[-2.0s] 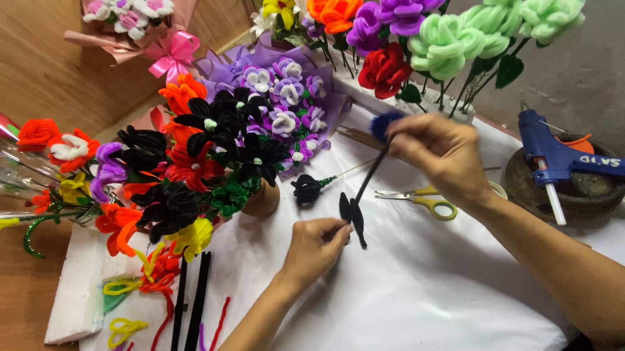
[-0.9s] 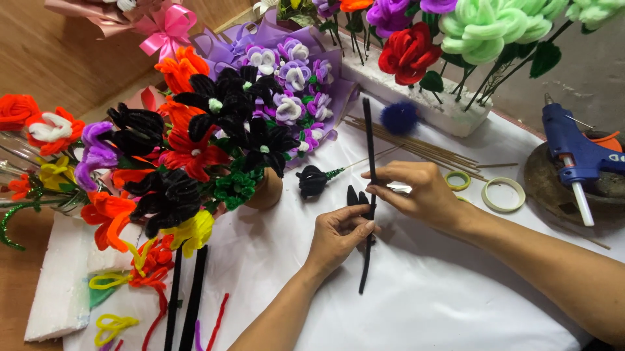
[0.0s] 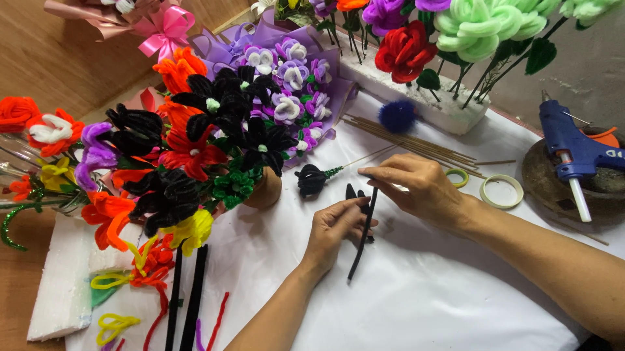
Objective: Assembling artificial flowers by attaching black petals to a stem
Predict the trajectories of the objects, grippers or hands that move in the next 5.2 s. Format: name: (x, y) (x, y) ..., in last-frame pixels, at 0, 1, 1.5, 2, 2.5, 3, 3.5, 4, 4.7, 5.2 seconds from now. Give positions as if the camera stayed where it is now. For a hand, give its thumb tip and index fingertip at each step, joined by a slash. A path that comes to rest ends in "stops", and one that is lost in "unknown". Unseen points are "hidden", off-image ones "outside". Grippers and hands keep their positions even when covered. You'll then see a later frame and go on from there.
black pipe cleaner: (369, 216) (366, 199) (330, 179) (325, 179) (328, 179) (337, 178) (329, 178) (333, 174) (336, 180) (330, 196)
left hand: (359, 208)/(368, 199) (367, 222)/(375, 217) (336, 198)/(345, 186) (333, 199)/(343, 186) (330, 200)/(341, 192) (340, 201)/(350, 191) (352, 204)/(360, 206) (358, 205)/(364, 209) (364, 208)/(368, 204) (344, 204)/(360, 219)
right hand: (370, 179)/(362, 174) (380, 170)/(368, 167) (365, 218)/(361, 214) (355, 239)/(351, 230) (357, 224)/(351, 226) (357, 227)/(358, 231) (356, 216)/(353, 216) (358, 224)/(353, 230) (364, 230)/(367, 240) (360, 243)/(381, 247)

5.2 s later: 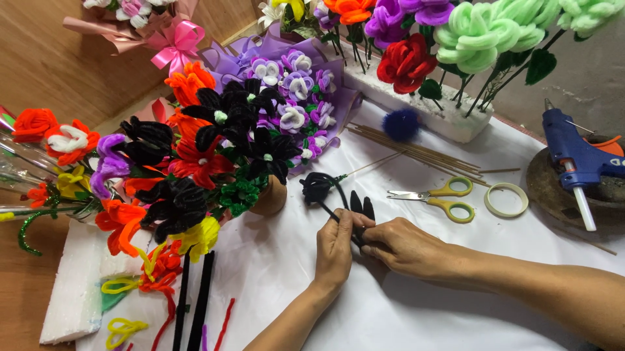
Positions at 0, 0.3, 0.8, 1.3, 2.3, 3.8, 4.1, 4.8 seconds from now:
black pipe cleaner: (333, 203) (335, 205) (379, 220) (341, 205) (354, 181) (382, 204) (387, 203) (394, 227)
left hand: (346, 211)/(363, 226) (345, 213)/(356, 231) (386, 236)/(386, 257) (351, 210)/(363, 227) (363, 210)/(373, 212) (383, 232)/(387, 239) (387, 235)/(390, 240) (399, 263)/(401, 273)
right hand: (364, 249)/(384, 254) (368, 218)/(372, 220) (373, 193)/(365, 191) (376, 240)/(375, 238) (360, 237)/(368, 243) (387, 180)/(382, 166) (394, 172)/(391, 173) (406, 187)/(379, 181)

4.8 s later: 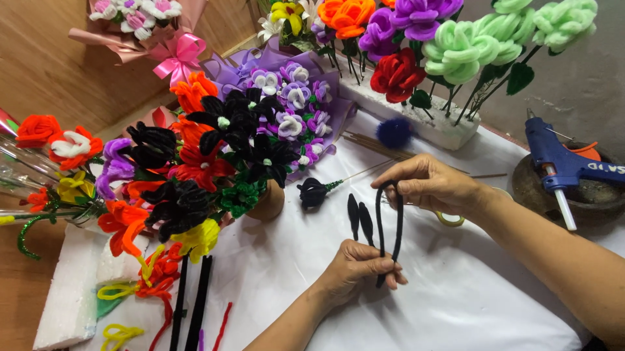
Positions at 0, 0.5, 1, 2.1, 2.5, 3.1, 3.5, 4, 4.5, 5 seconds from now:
black pipe cleaner: (389, 229) (395, 240) (393, 235) (352, 225) (331, 201) (330, 204) (317, 202) stops
black flower on a wooden stick: (313, 193) (313, 193) (313, 193) (313, 193) (314, 194) (326, 164) (336, 163) (341, 150) (352, 109) (354, 99)
left hand: (394, 264)/(396, 273) (402, 278)/(406, 285) (401, 265)/(404, 276) (355, 226)/(367, 232) (337, 216)/(348, 214) (336, 219)/(349, 218) (324, 216)/(336, 214) (326, 213)/(339, 214) stops
right hand: (400, 191)/(374, 186) (400, 207)/(372, 206) (390, 199)/(378, 198) (374, 180)/(365, 179) (349, 192)/(341, 181) (336, 160)/(330, 159) (330, 163)/(335, 152) (333, 153)/(347, 161) (331, 139)/(331, 129) (328, 137)/(342, 122)

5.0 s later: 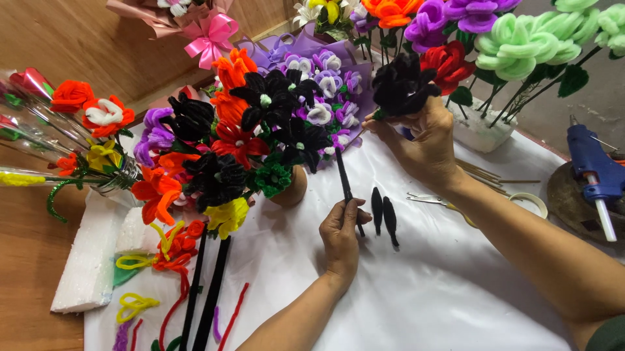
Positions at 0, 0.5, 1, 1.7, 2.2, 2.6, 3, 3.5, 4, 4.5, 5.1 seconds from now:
black pipe cleaner: (347, 190) (342, 191) (338, 194) (346, 194) (345, 194) (331, 186) (336, 183) stops
black flower on a wooden stick: (402, 86) (394, 121) (408, 141) (426, 52) (351, 44) (334, 34) (312, 61) (301, 54) (301, 54) (314, 39) (298, 58)
left hand: (352, 201)/(365, 203) (347, 200)/(360, 203) (342, 200)/(354, 210) (350, 202)/(362, 213) (348, 208)/(362, 211) (338, 197)/(346, 197) (341, 193)/(348, 200) (335, 192)/(340, 198) (335, 193)/(343, 199) (335, 192)/(342, 193) (334, 190)/(337, 196)
right hand: (368, 124)/(385, 110) (355, 144)/(386, 147) (367, 138)/(406, 157) (378, 86)/(393, 85) (324, 83)/(332, 78) (312, 78)/(317, 72) (296, 102)/(302, 94) (293, 97)/(294, 86) (295, 99)/(292, 90) (303, 84)/(305, 70) (294, 96)/(296, 88)

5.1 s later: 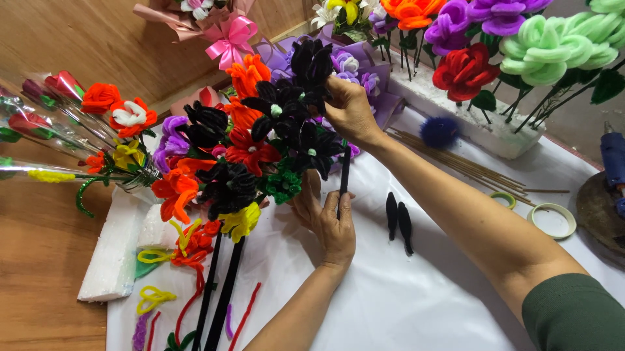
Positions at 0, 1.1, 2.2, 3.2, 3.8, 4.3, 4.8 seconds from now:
black pipe cleaner: (345, 183) (341, 182) (345, 181) (345, 180) (343, 182) (345, 178) (360, 185)
black flower on a wooden stick: (311, 61) (308, 88) (315, 90) (311, 93) (313, 95) (311, 91) (308, 93)
left hand: (345, 195)/(348, 200) (342, 193)/(347, 200) (347, 197)/(349, 204) (346, 198)/(351, 204) (344, 191)/(351, 200) (345, 191)/(353, 198) (361, 199)/(364, 205)
right hand: (307, 99)/(309, 91) (308, 124)/(309, 119) (306, 136)/(308, 123) (325, 136)/(319, 114) (313, 137)/(311, 131) (324, 140)/(318, 128) (388, 177)/(389, 182)

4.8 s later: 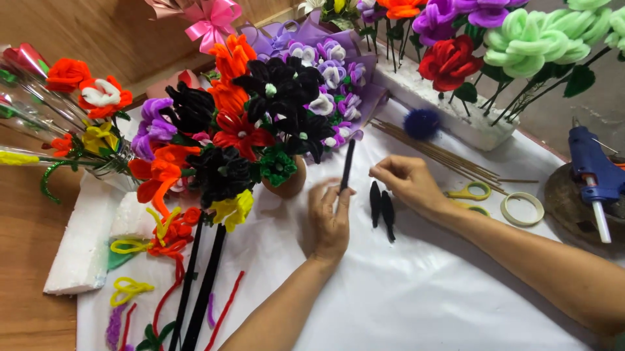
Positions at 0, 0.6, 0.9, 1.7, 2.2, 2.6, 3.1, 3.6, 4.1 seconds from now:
black pipe cleaner: (346, 175) (370, 190) (367, 195) (364, 193) (374, 204) (377, 210) (379, 215) (385, 220) (387, 224)
black petal: (388, 212) (388, 212) (388, 212) (391, 185) (383, 190) (385, 186) (387, 187) stops
left hand: (346, 189)/(349, 195) (367, 197)/(378, 203) (371, 198)/(374, 197) (368, 199)/(368, 195) (375, 207)/(373, 200) (381, 209)/(382, 202) (382, 211)/(383, 204) (383, 214)/(386, 206) (385, 212)/(390, 209)
right hand: (372, 168)/(373, 173) (366, 185)/(368, 185) (371, 183)/(369, 189) (390, 191)/(386, 175) (384, 193)/(382, 181) (387, 188)/(383, 170) (387, 187)/(386, 178) stops

